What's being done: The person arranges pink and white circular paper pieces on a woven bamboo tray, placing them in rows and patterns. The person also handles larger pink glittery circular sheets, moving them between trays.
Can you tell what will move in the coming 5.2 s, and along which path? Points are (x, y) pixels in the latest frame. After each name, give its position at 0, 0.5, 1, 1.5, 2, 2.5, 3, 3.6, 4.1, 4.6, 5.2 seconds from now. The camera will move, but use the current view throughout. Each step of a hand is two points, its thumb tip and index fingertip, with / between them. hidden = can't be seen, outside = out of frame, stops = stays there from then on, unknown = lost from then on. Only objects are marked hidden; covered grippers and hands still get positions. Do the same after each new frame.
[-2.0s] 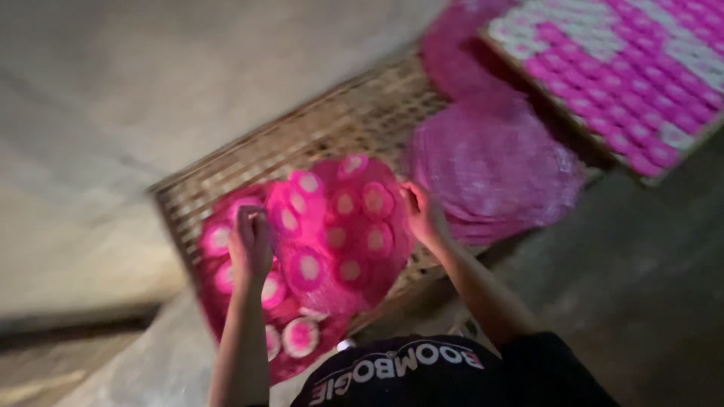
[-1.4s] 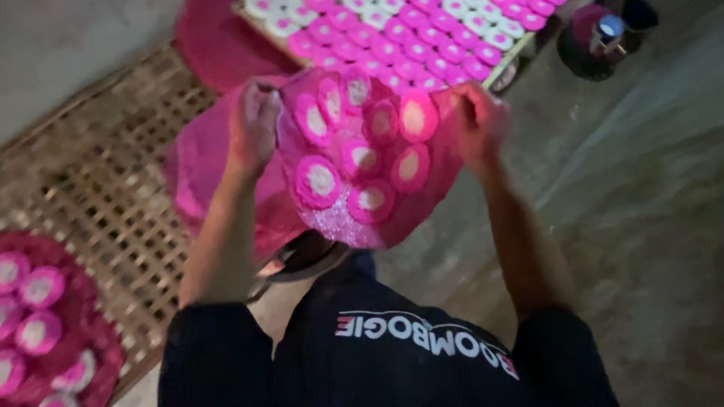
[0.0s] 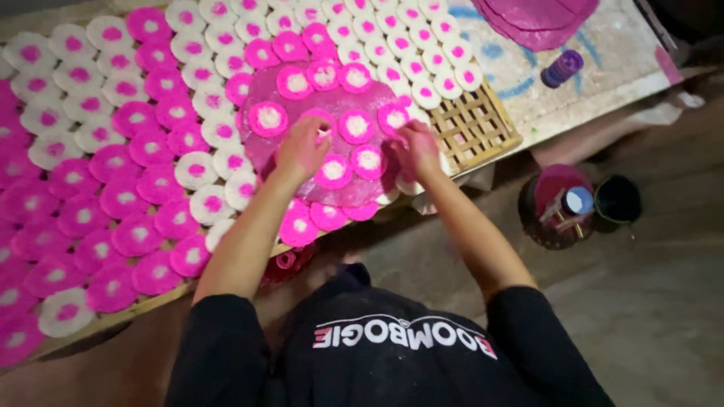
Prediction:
pink disc with white center: (393, 119) (425, 112) (402, 140) (400, 141) (399, 135) stops
pink disc with white center: (355, 127) (355, 127) (343, 147) (354, 146) (420, 145) (416, 161) (406, 162) stops
pink disc with white center: (368, 162) (368, 162) (368, 162) (368, 162) (368, 162) (355, 182) (440, 160) (430, 176) (426, 182) stops
pink disc with white center: (333, 172) (333, 172) (333, 172) (333, 172) (333, 172) (333, 172) (333, 172) (325, 182) (457, 112) (454, 108) (454, 106)
pink disc with white center: (355, 78) (355, 78) (355, 78) (355, 78) (355, 78) (355, 78) (355, 78) (355, 78) (355, 78) (364, 69) (469, 102)
pink disc with white center: (324, 76) (324, 76) (324, 76) (324, 76) (324, 76) (324, 76) (324, 76) (324, 76) (324, 76) (324, 76) (309, 84)
left hand: (325, 140)/(323, 130) (342, 134)/(327, 116) (354, 137)/(345, 134) (375, 138)/(368, 134) (406, 159)/(387, 138) (346, 180)/(343, 174) (368, 172)/(349, 155) (321, 185)/(315, 180) (361, 96)/(350, 79) (362, 86)/(353, 77) (305, 82)/(283, 65)
right hand: (399, 138)/(400, 132) (454, 90)/(447, 93) (429, 128)/(431, 114) (427, 125)/(428, 110) (443, 136)/(437, 130) (439, 150)/(441, 129) (451, 155)/(441, 149) (448, 163)/(449, 141) (455, 114)/(451, 103) (448, 111)/(458, 87) (473, 102)/(473, 92)

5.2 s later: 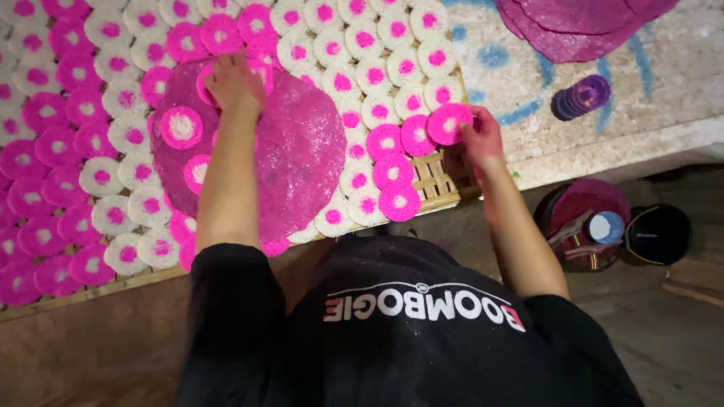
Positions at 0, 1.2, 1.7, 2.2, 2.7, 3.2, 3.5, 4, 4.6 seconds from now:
pink disc with white center: (258, 77) (426, 153) (433, 156) stops
pink disc with white center: (210, 84) (210, 84) (249, 70) (473, 136) (469, 144) stops
pink disc with white center: (240, 136) (240, 136) (240, 136) (240, 136) (251, 134) (461, 155) (444, 179) (449, 184) (436, 193)
pink disc with white center: (199, 173) (199, 173) (199, 173) (199, 173) (199, 173) (199, 173) (217, 159) (234, 154) (471, 171)
left hand: (256, 72)/(234, 50) (215, 92)/(185, 83) (271, 78)/(259, 67) (290, 126)/(276, 99) (260, 135)/(252, 127) (337, 153)/(326, 130) (243, 174)/(216, 154) (247, 161)/(226, 146) (391, 200)/(384, 171)
right hand: (460, 123)/(463, 109) (433, 157)/(438, 145) (419, 145)/(418, 132) (489, 138)/(489, 128) (487, 146)/(502, 125) (470, 156)/(470, 143) (454, 180)/(462, 157) (442, 183)/(449, 160) (480, 164)/(475, 155)

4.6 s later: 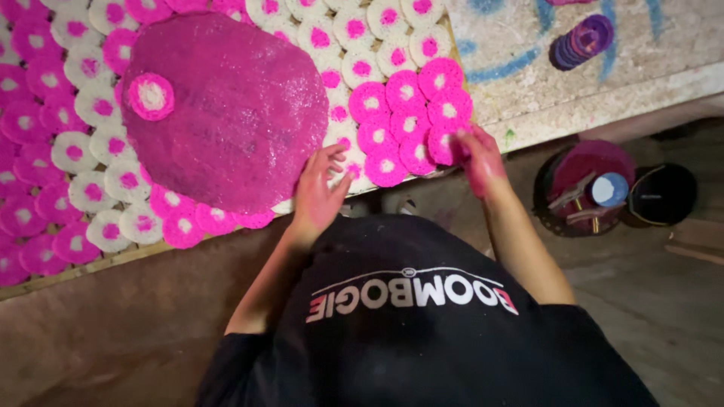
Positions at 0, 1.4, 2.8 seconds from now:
pink glittery round sheet: (226, 111) (197, 152) outside
pink disc with white center: (449, 142) (320, 219) hidden
pink disc with white center: (150, 96) (150, 96) (101, 175)
left hand: (353, 176)/(345, 146) (122, 155)/(116, 154) outside
right hand: (455, 135)/(451, 126) (136, 143)/(132, 126) (12, 193)/(7, 186)

